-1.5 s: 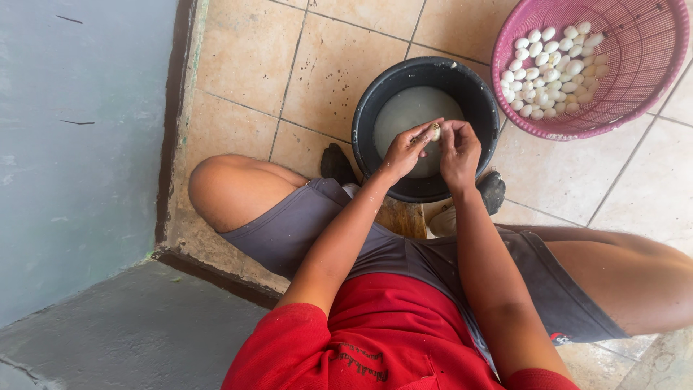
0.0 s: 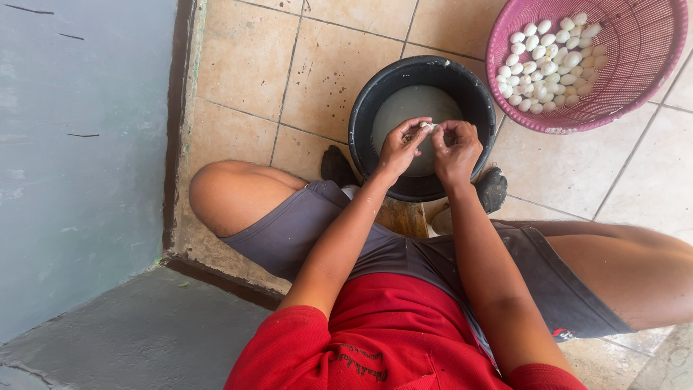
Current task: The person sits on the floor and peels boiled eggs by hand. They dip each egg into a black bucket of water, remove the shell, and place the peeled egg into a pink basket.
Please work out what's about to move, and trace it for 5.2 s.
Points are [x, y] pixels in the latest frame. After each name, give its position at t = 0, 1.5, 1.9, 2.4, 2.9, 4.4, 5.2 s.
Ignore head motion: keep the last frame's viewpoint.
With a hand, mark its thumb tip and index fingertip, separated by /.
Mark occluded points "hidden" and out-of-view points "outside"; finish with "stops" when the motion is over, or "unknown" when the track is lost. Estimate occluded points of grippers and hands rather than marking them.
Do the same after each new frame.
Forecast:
small boiled quail egg: [427, 127] [428, 126] [411, 118] [423, 122] [418, 116] [420, 114] [429, 138]
left hand: [427, 129]/[430, 122] [428, 126]/[433, 126] [406, 112]/[415, 107] [424, 122]/[429, 119] [417, 117]/[421, 104] [418, 114]/[423, 103] [428, 132]/[430, 114]
right hand: [438, 128]/[441, 130] [438, 127]/[435, 130] [437, 129]/[439, 120] [438, 123]/[440, 124] [436, 124]/[438, 115] [438, 124]/[441, 116] [442, 124]/[426, 123]

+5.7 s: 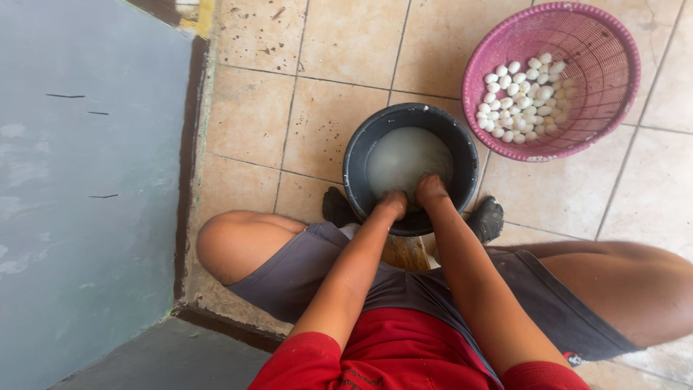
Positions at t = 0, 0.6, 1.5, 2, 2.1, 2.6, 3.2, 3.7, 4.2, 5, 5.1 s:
left hand: [398, 210]/[402, 203] [398, 211]/[402, 208] [395, 179]/[393, 170] [404, 201]/[409, 193] [404, 200]/[407, 197] [394, 193]/[397, 193] [405, 205]/[404, 208] [403, 209]/[402, 206] [414, 167]/[412, 177] [412, 154]/[416, 147] [412, 152]/[413, 147]
right hand: [423, 179]/[427, 182] [419, 161]/[423, 174] [413, 195]/[419, 175] [415, 198]/[412, 191] [416, 198]/[415, 186] [419, 198]/[424, 192] [418, 201]/[420, 194] [419, 203]/[422, 194] [409, 186]/[407, 166] [417, 167]/[419, 150] [419, 164]/[423, 154]

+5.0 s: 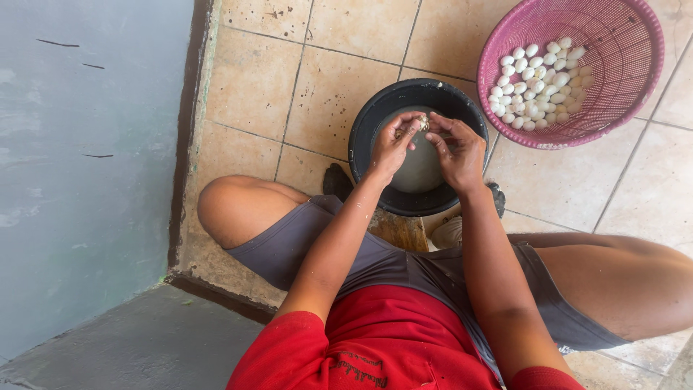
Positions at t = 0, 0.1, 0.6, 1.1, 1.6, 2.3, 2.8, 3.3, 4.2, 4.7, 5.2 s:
small boiled quail egg: [421, 124] [423, 121] [429, 118] [435, 124] [439, 129] [426, 121] [424, 125] [428, 124] [424, 123] [419, 120] [425, 129]
left hand: [421, 124]/[425, 118] [421, 121]/[422, 117] [426, 119]/[430, 118] [431, 123]/[436, 123] [432, 126]/[437, 129] [422, 121]/[434, 108] [425, 126]/[437, 117] [425, 120]/[438, 121] [417, 117]/[434, 118] stops
right hand: [426, 136]/[430, 118] [429, 132]/[433, 122] [436, 128]/[442, 120] [444, 123]/[446, 123] [447, 121]/[448, 123] [455, 119]/[450, 122] [434, 129]/[436, 122] [434, 132]/[434, 133] [438, 128]/[437, 129] [445, 134]/[445, 127] [437, 130]/[439, 129]

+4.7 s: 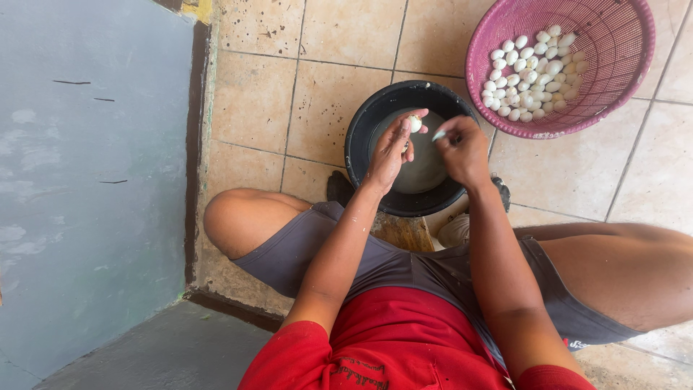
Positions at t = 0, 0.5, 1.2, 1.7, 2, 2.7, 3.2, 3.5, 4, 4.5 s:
small boiled quail egg: [414, 124] [420, 132] [418, 129] [417, 129] [425, 130] [412, 130] [410, 137] [413, 137] [415, 138] hidden
speckled quail egg: hidden hidden hidden [395, 145] [397, 147] [401, 152] [403, 152] [404, 153] [406, 154] hidden
left hand: [406, 123]/[424, 116] [417, 133]/[429, 116] [417, 135]/[421, 118] [420, 137]/[417, 123] [420, 134]/[427, 120] [408, 127]/[422, 118] [406, 132]/[424, 124] [409, 134]/[427, 124] [410, 135]/[429, 126] [410, 165]/[408, 142]
right hand: [442, 134]/[442, 128] [431, 132]/[433, 130] [447, 121]/[448, 125] [428, 132]/[429, 125] [443, 126]/[441, 129] [455, 129]/[449, 134] [421, 139]/[424, 133] [422, 139]/[427, 137] [440, 127]/[442, 128] [423, 149]/[417, 148]

